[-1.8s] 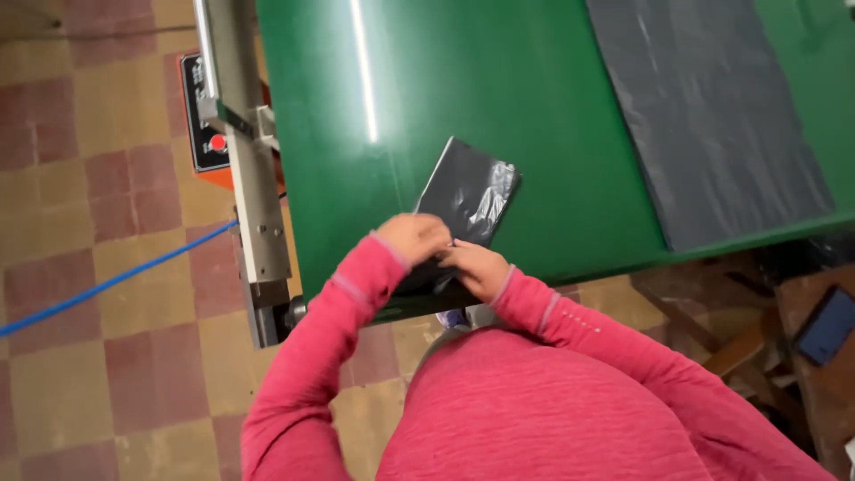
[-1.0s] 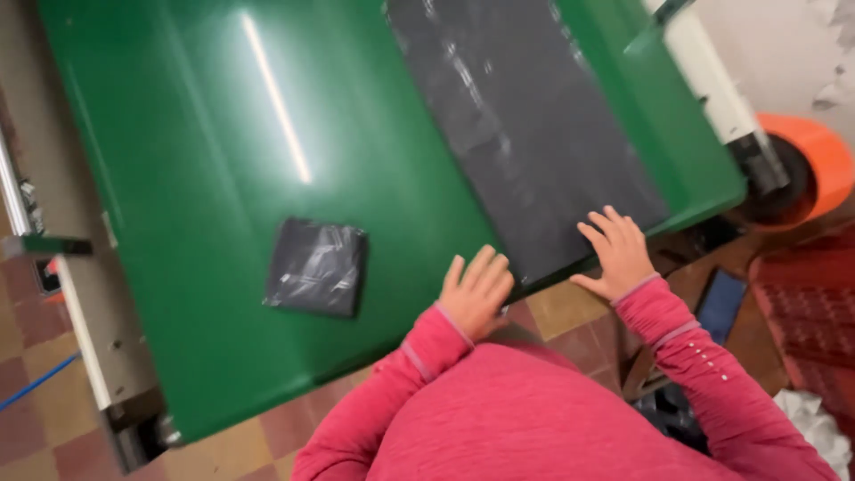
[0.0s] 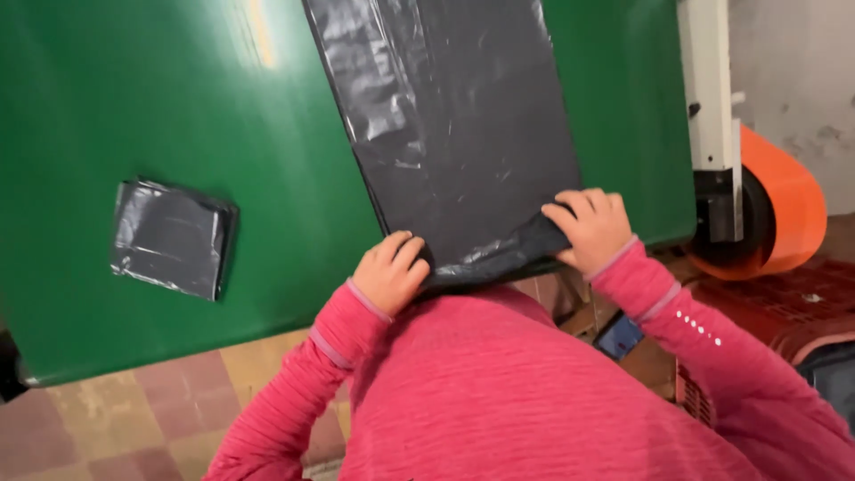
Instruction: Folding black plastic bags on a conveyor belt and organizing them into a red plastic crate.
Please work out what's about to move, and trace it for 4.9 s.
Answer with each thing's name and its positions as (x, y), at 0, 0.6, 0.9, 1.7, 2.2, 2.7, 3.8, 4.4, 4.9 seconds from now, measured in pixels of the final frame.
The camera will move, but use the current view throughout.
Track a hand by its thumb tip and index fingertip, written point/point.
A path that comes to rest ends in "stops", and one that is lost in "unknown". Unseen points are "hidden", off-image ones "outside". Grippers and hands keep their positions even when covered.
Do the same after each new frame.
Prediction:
black plastic bag: (174, 239) (174, 239) (174, 239) (174, 239) (174, 239) (174, 239) (218, 214) hidden hidden
black plastic bag: (454, 127) (378, 72) (373, 59) (373, 43) (376, 51) (430, 83) (162, 158) (578, 218) outside
left hand: (423, 285)/(421, 262) (298, 66)/(293, 55) outside (329, 111)/(281, 60) (350, 150)/(347, 138) (403, 52)/(387, 50) (175, 156)/(147, 150) (454, 220)/(441, 198) (427, 261)/(429, 243)
right hand: (552, 253)/(546, 204) (461, 24)/(468, 8) outside (478, 79)/(468, 69) (375, 161)/(358, 122) (459, 127)/(459, 122) (207, 183)/(215, 118) (595, 226)/(599, 224) outside

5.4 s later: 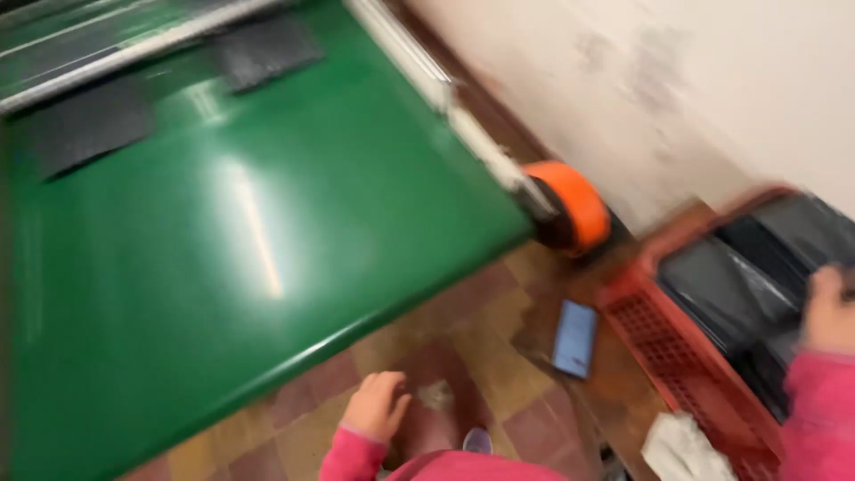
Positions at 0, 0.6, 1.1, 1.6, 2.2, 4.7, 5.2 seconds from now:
black plastic bag: (91, 123) (91, 123) (179, 351) (177, 345) (161, 314) (205, 343) (149, 353)
left hand: (404, 400)/(400, 381) (251, 480)/(218, 455) (206, 475)/(180, 449) (136, 480)/(136, 468) (124, 334)/(123, 338) (211, 342)/(211, 343) unknown
right hand: (762, 275)/(793, 262) (273, 446)/(245, 403) (286, 426)/(255, 403) (251, 313)/(246, 310) (206, 251)/(211, 243) unknown

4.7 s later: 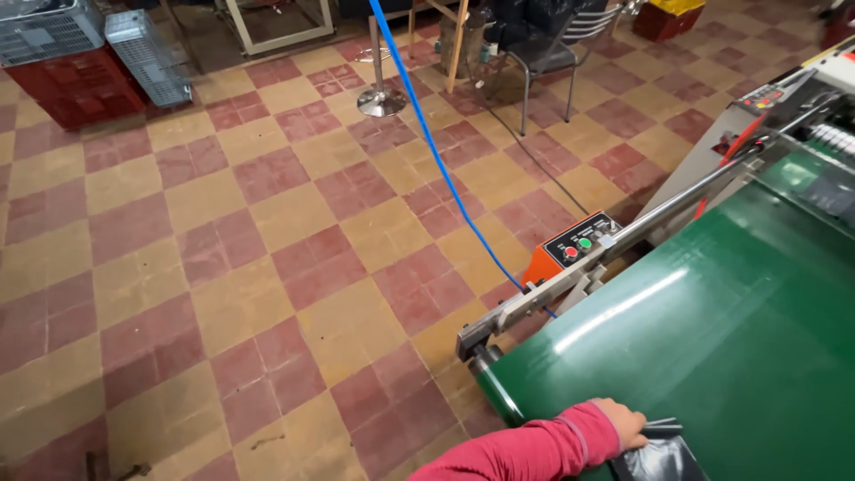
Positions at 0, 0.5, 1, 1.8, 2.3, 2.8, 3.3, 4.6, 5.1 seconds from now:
black plastic bag: (661, 457) (680, 450) (680, 450) (680, 450) (680, 450) (680, 450) (680, 450) hidden hidden
black plastic bag: outside outside outside outside outside outside outside (683, 454) outside

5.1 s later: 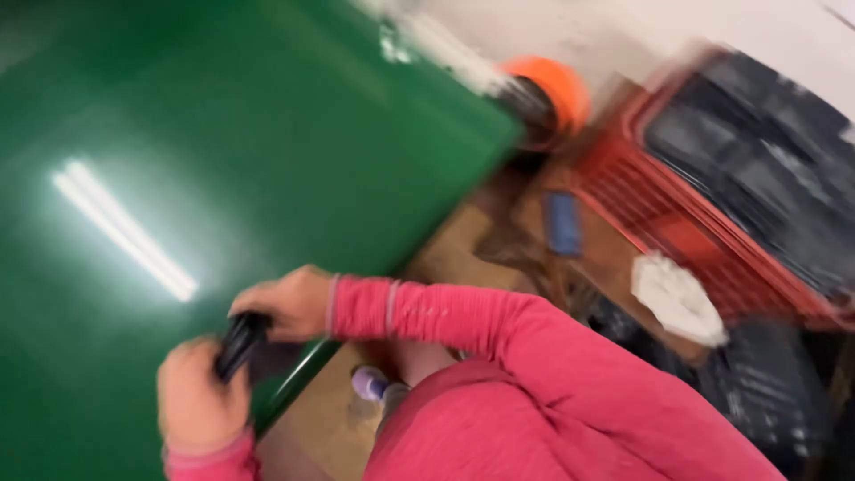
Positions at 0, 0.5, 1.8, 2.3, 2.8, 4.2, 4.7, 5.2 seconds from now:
black plastic bag: (247, 347) (849, 198) hidden hidden hidden hidden hidden hidden
black plastic bag: hidden hidden (217, 415) (170, 445) (245, 382) (233, 347) (215, 430) (264, 400)
left hand: (245, 359)/(230, 347) (460, 309)/(449, 307) (344, 470)/(301, 467) outside outside (98, 394)/(165, 351) outside outside
right hand: (271, 338)/(240, 305) outside unknown

